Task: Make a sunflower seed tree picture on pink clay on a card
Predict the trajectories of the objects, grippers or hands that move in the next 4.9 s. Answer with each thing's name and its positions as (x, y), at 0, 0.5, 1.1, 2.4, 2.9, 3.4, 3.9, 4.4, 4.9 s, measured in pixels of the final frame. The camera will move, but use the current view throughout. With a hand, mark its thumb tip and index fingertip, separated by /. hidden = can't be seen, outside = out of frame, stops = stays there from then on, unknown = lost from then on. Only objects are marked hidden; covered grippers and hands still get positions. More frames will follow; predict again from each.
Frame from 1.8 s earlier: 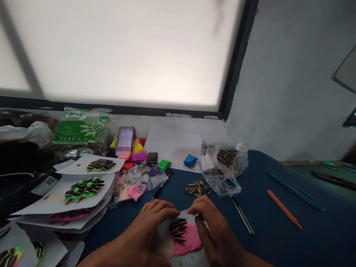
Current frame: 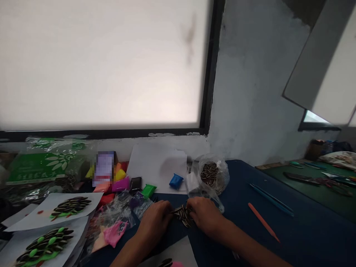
left hand: (166, 215)/(171, 215) (166, 212)/(170, 210) (154, 243)/(155, 243) (143, 244)/(161, 227) outside/(161, 232) outside/(161, 234) outside/(162, 234) outside/(160, 233) outside/(148, 256)
right hand: (194, 213)/(189, 212) (189, 222)/(188, 225) (188, 221)/(185, 225) outside (173, 266)/outside (174, 263)/outside (166, 264)/outside (172, 261)/outside (167, 263)/outside

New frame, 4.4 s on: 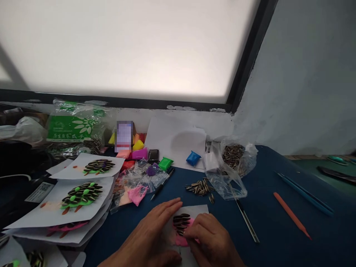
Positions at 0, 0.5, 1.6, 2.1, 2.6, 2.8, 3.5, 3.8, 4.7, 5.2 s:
left hand: (167, 259)/(179, 204) (159, 238)/(170, 223) (164, 241)/(181, 243) (165, 240)/(181, 245) (169, 243)/(175, 250) (169, 242)/(177, 249) (158, 225)/(171, 224) (156, 233)/(176, 209) (156, 232)/(177, 209) (157, 239)/(178, 209)
right hand: (191, 232)/(187, 241) (187, 233)/(183, 243) (187, 233)/(184, 244) (187, 233)/(185, 245) (186, 233)/(186, 246) (187, 233)/(186, 247) (193, 232)/(187, 237) (198, 209)/(192, 213) (192, 186)/(189, 188) (196, 211)/(195, 220)

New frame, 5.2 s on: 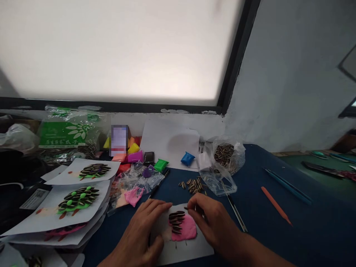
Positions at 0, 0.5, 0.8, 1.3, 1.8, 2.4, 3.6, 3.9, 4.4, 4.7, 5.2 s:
striped sunflower seed: (186, 208) (177, 235) stops
left hand: (154, 236)/(173, 207) (153, 236)/(173, 207) (154, 233)/(171, 206) (161, 228)/(171, 205) (169, 226)/(174, 206) (169, 227)/(175, 206) (159, 228)/(175, 230) (157, 238)/(173, 236) (162, 239)/(174, 239) (162, 239)/(174, 240) (155, 238)/(171, 234)
right hand: (190, 207)/(189, 215) (183, 232)/(179, 242) (184, 231)/(180, 241) (182, 232)/(179, 241) (181, 232)/(179, 242) (183, 230)/(180, 242) (183, 231)/(183, 238) (182, 231)/(184, 241) (182, 229)/(184, 241) (182, 228)/(184, 241) (190, 227)/(185, 232)

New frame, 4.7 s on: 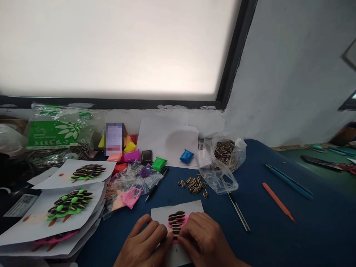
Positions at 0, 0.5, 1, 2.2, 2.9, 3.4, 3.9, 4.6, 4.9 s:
left hand: (162, 242)/(174, 242) (154, 241)/(171, 236) (156, 240)/(173, 235) (160, 204)/(173, 195) (172, 187)/(180, 189) (171, 187)/(179, 189) (171, 188)/(179, 182) (172, 188)/(174, 194) (174, 188)/(176, 198)
right hand: (182, 230)/(184, 244) (190, 228)/(186, 234) (188, 225)/(187, 237) (199, 186)/(197, 191) (189, 184)/(186, 186) (184, 184)/(181, 187) (185, 177)/(183, 178) (190, 179)/(186, 184) (195, 197)/(192, 196)

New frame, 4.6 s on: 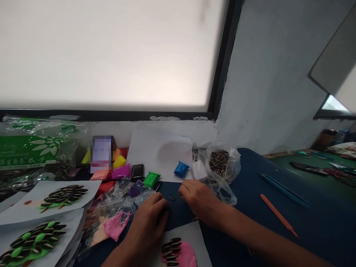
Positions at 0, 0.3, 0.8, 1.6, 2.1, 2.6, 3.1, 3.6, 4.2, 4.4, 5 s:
striped sunflower seed: hidden hidden hidden hidden hidden (187, 231) (184, 238) (181, 239) (180, 242) stops
left hand: (165, 207)/(168, 215) (167, 208)/(170, 219) (167, 209)/(172, 216) (159, 226)/(172, 231) (162, 244)/(178, 233) (161, 242)/(178, 233) (166, 255)/(176, 218) (163, 255)/(177, 222) (174, 261)/(179, 237) (174, 263)/(178, 239) (170, 260)/(177, 235)
right hand: (185, 194)/(181, 201) (192, 216)/(188, 216) (191, 221)/(182, 226) (195, 229)/(187, 233) (191, 236)/(190, 243) (193, 227)/(185, 234) (191, 233)/(186, 245) (189, 234)/(184, 248) (187, 237)/(182, 249) stops

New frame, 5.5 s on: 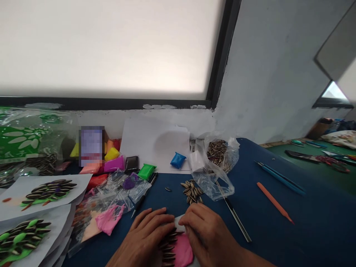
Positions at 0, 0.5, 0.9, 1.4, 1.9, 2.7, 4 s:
dark sunflower seed: (168, 189) (168, 189) (168, 189) (173, 207) (180, 234) (177, 236) hidden
left hand: (172, 261)/(175, 227) (163, 242)/(174, 225) (163, 239)/(175, 219) (159, 237)/(176, 215) (155, 242)/(176, 216) (157, 242)/(176, 218) (174, 259)/(179, 228)
right hand: (188, 226)/(178, 230) (191, 218)/(182, 223) (182, 193)/(180, 198) (174, 189)/(167, 190) (187, 232)/(184, 241) (188, 230)/(184, 242) (185, 228)/(185, 243)

